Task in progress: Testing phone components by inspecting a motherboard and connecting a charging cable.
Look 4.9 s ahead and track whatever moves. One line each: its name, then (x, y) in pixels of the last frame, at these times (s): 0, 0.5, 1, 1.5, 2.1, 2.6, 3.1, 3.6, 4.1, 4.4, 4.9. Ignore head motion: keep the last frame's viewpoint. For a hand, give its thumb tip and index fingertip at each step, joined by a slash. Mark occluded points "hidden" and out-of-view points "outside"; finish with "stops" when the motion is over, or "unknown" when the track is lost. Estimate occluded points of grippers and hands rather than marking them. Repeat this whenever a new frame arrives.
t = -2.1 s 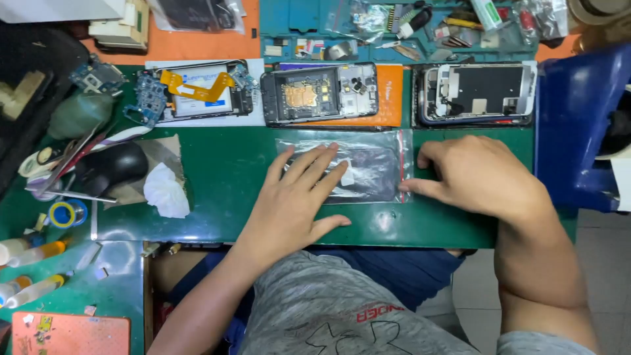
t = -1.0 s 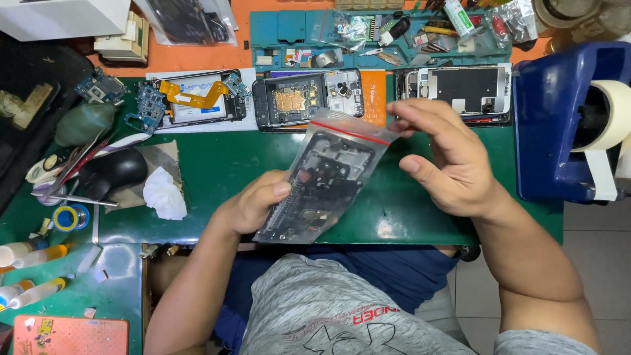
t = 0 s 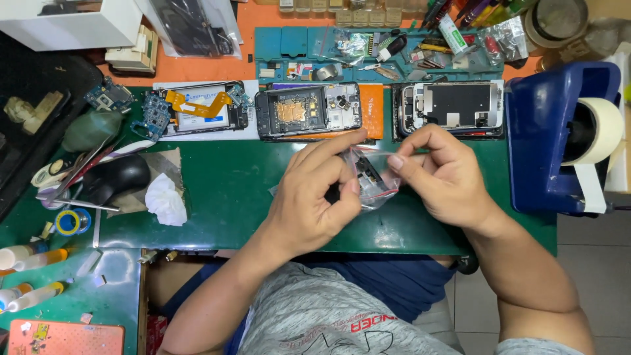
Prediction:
clear zip bag with red seal: (355, 182) (338, 187) (339, 181) (304, 185) (282, 181) (274, 175) (258, 185) stops
opened black phone with battery: (357, 180) (352, 181) (347, 181) (365, 160) (398, 153) (376, 188) (398, 213) (328, 221) (307, 214) (292, 203) (322, 194)
phone motherboard: hidden hidden hidden hidden (265, 197) (255, 192) (250, 191) stops
small black camera module: hidden hidden hidden (395, 146) (425, 139) (406, 180) (433, 205) (355, 198) (364, 202) (366, 178) (365, 177)
left hand: (359, 182)/(346, 193) (385, 191)/(379, 180) (343, 208)/(338, 146) (308, 209)/(302, 149) (286, 213)/(280, 154) (278, 206)/(268, 148) (308, 222)/(293, 153) (313, 233)/(316, 208) (295, 225)/(296, 203) (275, 217)/(276, 195) (289, 217)/(312, 204)
right hand: (393, 160)/(393, 158) (383, 184)/(381, 174) (378, 170)/(375, 176) (416, 133)/(429, 154) (445, 122)/(461, 145) (420, 174)/(415, 182) (453, 200)/(448, 210) (369, 203)/(380, 157) (364, 207)/(371, 196) (365, 180)/(368, 167) (391, 175)/(353, 163)

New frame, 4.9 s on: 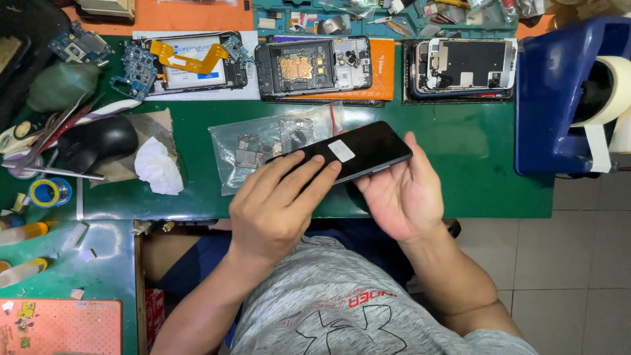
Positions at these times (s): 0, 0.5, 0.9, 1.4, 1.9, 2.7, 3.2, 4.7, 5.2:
clear zip bag with red seal: (271, 143) (271, 143) (271, 143) (271, 143) (265, 155) (393, 100) (400, 116) (359, 131) (358, 134)
opened black phone with battery: (343, 158) (258, 131) (202, 124) (206, 127) (202, 127) (244, 160) (263, 165) (257, 166) (257, 166)
phone motherboard: (254, 151) (254, 151) (254, 151) (254, 151) (254, 151) (347, 132) (345, 145) (352, 131) (362, 131)
left hand: (314, 180)/(338, 166) (246, 159)/(229, 136) (201, 152)/(184, 138) (211, 150)/(191, 136) (209, 148)/(190, 134) (237, 175)/(223, 153) (255, 177)/(238, 140) (317, 154)/(310, 135) (317, 146)/(314, 131)
right hand: (410, 138)/(370, 126) (417, 132)/(409, 118) (370, 143)/(365, 130) (326, 155)/(337, 149) (321, 153)/(321, 145) (477, 85)/(475, 79) (487, 110)/(483, 116) (410, 133)/(385, 121) (380, 138)/(379, 126)

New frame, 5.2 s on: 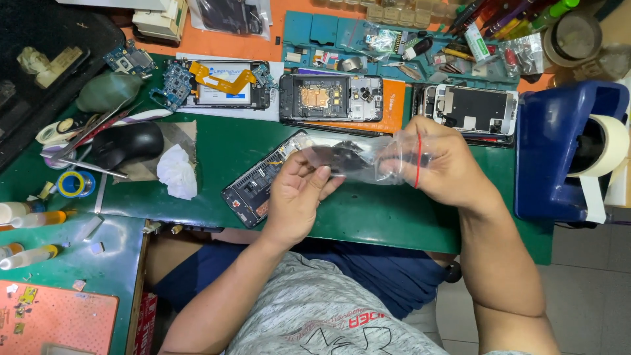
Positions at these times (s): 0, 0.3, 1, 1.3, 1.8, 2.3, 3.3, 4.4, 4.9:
clear zip bag with red seal: (363, 160) (371, 149) (356, 156) (346, 141) (369, 140) (387, 169) (316, 153) (316, 153) (322, 151)
opened black phone with battery: (268, 177) (268, 177) (268, 177) (268, 177) (268, 177) (256, 176) (290, 157) (264, 158) (266, 162)
phone motherboard: (367, 158) (389, 145) (472, 124) (460, 163) (459, 187) (464, 204) (434, 210) (374, 193) (374, 192)
small black camera module: hidden hidden hidden (393, 171) (393, 171) (392, 169) (391, 168) (330, 149) (334, 148)
left hand: (324, 168)/(323, 154) (317, 167)/(308, 140) (307, 187)/(304, 163) (310, 182)/(305, 149) (303, 205)/(267, 147) (271, 205)/(231, 163) (284, 193)/(265, 136) (272, 191)/(235, 142) (273, 191)/(238, 144)
right hand: (382, 165)/(383, 155) (402, 146)/(409, 143) (511, 95)/(508, 100) (456, 105)/(435, 89) (429, 146)/(426, 153) (431, 161)/(421, 174) (397, 182)/(397, 158) (338, 148)/(329, 131) (352, 153)/(352, 149)

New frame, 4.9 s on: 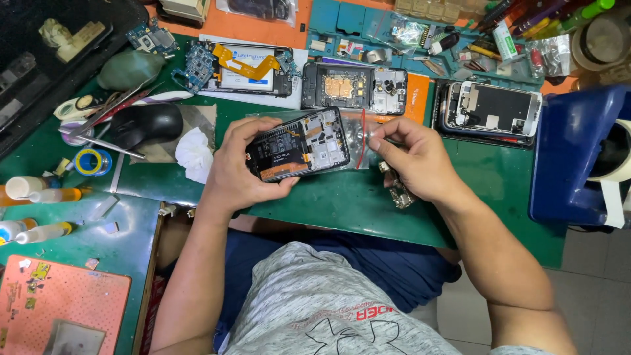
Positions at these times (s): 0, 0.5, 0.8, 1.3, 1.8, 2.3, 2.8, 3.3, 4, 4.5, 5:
clear zip bag with red seal: (345, 141) (359, 132) (373, 121) (339, 158) (373, 165) stops
opened black phone with battery: (297, 146) (261, 137) (254, 139) (243, 141) (332, 163) (354, 147) (369, 130) (369, 130) (369, 130) (369, 130) (363, 147)
phone motherboard: (395, 184) (439, 198) (458, 194) (419, 199) (442, 181) (400, 135) (403, 129) (400, 127) (401, 127) (403, 127) (434, 114)
left hand: (298, 177)/(267, 127) (272, 172)/(225, 124) (270, 172)/(223, 124) (264, 174)/(213, 129) (330, 191)/(326, 139) (350, 198)/(353, 126) (376, 185)/(376, 104) (391, 150)/(389, 90) (391, 149)/(388, 87) (392, 142)/(398, 99) (363, 178)/(369, 121)
right hand: (375, 144)/(375, 141) (431, 138)/(431, 147) (440, 129)/(435, 117) (407, 145)/(407, 148) (448, 147)/(444, 144) (423, 129)/(426, 100) (429, 127)/(430, 97) (415, 156)/(431, 108) (413, 158)/(431, 107) (421, 151)/(436, 115) (457, 114)/(461, 95)

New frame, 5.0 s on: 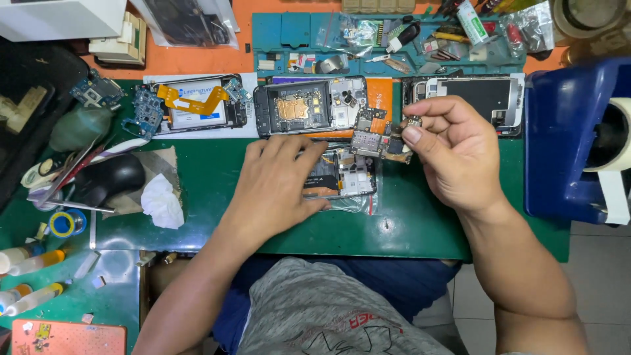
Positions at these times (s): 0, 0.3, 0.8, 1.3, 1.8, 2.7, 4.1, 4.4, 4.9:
opened black phone with battery: (323, 173) (329, 171) (367, 138) (361, 136) (362, 144) (358, 138) stops
phone motherboard: (385, 135) (400, 119) (515, 113) (460, 80) (411, 84) (383, 102) (382, 104) (381, 103) (375, 104)
left hand: (328, 205)/(323, 145) (331, 206)/(325, 143) (371, 183)/(376, 94) (359, 139)/(361, 103) (340, 121)/(339, 103) (343, 114)/(331, 140) (354, 136)/(370, 117) (353, 136)/(369, 113) (348, 115)/(341, 136)
right hand: (409, 133)/(411, 110) (421, 133)/(436, 115) (530, 121)/(572, 63) (449, 90)/(454, 64) (421, 108)/(449, 76) (404, 113)/(410, 93) (405, 112)/(413, 92) (402, 113)/(409, 92) (389, 122)/(396, 76)

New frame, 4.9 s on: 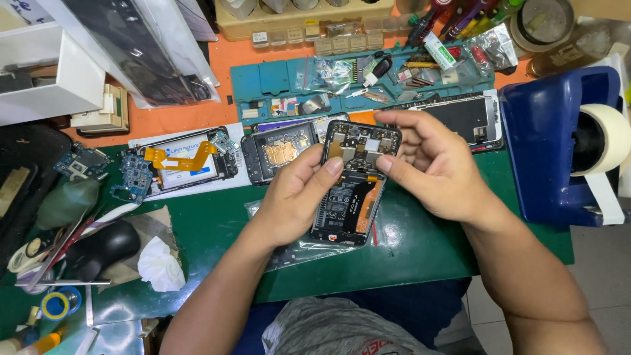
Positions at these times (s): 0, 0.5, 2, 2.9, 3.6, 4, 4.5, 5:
opened black phone with battery: (355, 182) (354, 181) (334, 155) (340, 159) (335, 151) (337, 150) (336, 147) (337, 137)
phone motherboard: (362, 149) (338, 149) (310, 133) (318, 137) (310, 132) stops
left hand: (338, 164)/(333, 183) (329, 165)/(335, 168) (307, 157)/(319, 141) (313, 161)/(325, 144) (322, 171)/(318, 129) (320, 172)/(316, 133) (319, 168)/(318, 133) (325, 170)/(316, 139)
right hand: (378, 163)/(378, 119) (384, 159)/(390, 103) (332, 202)/(347, 146) (333, 203)/(342, 144) (337, 197)/(346, 156) (340, 193)/(333, 172) (336, 193)/(345, 155) (340, 172)/(340, 168)

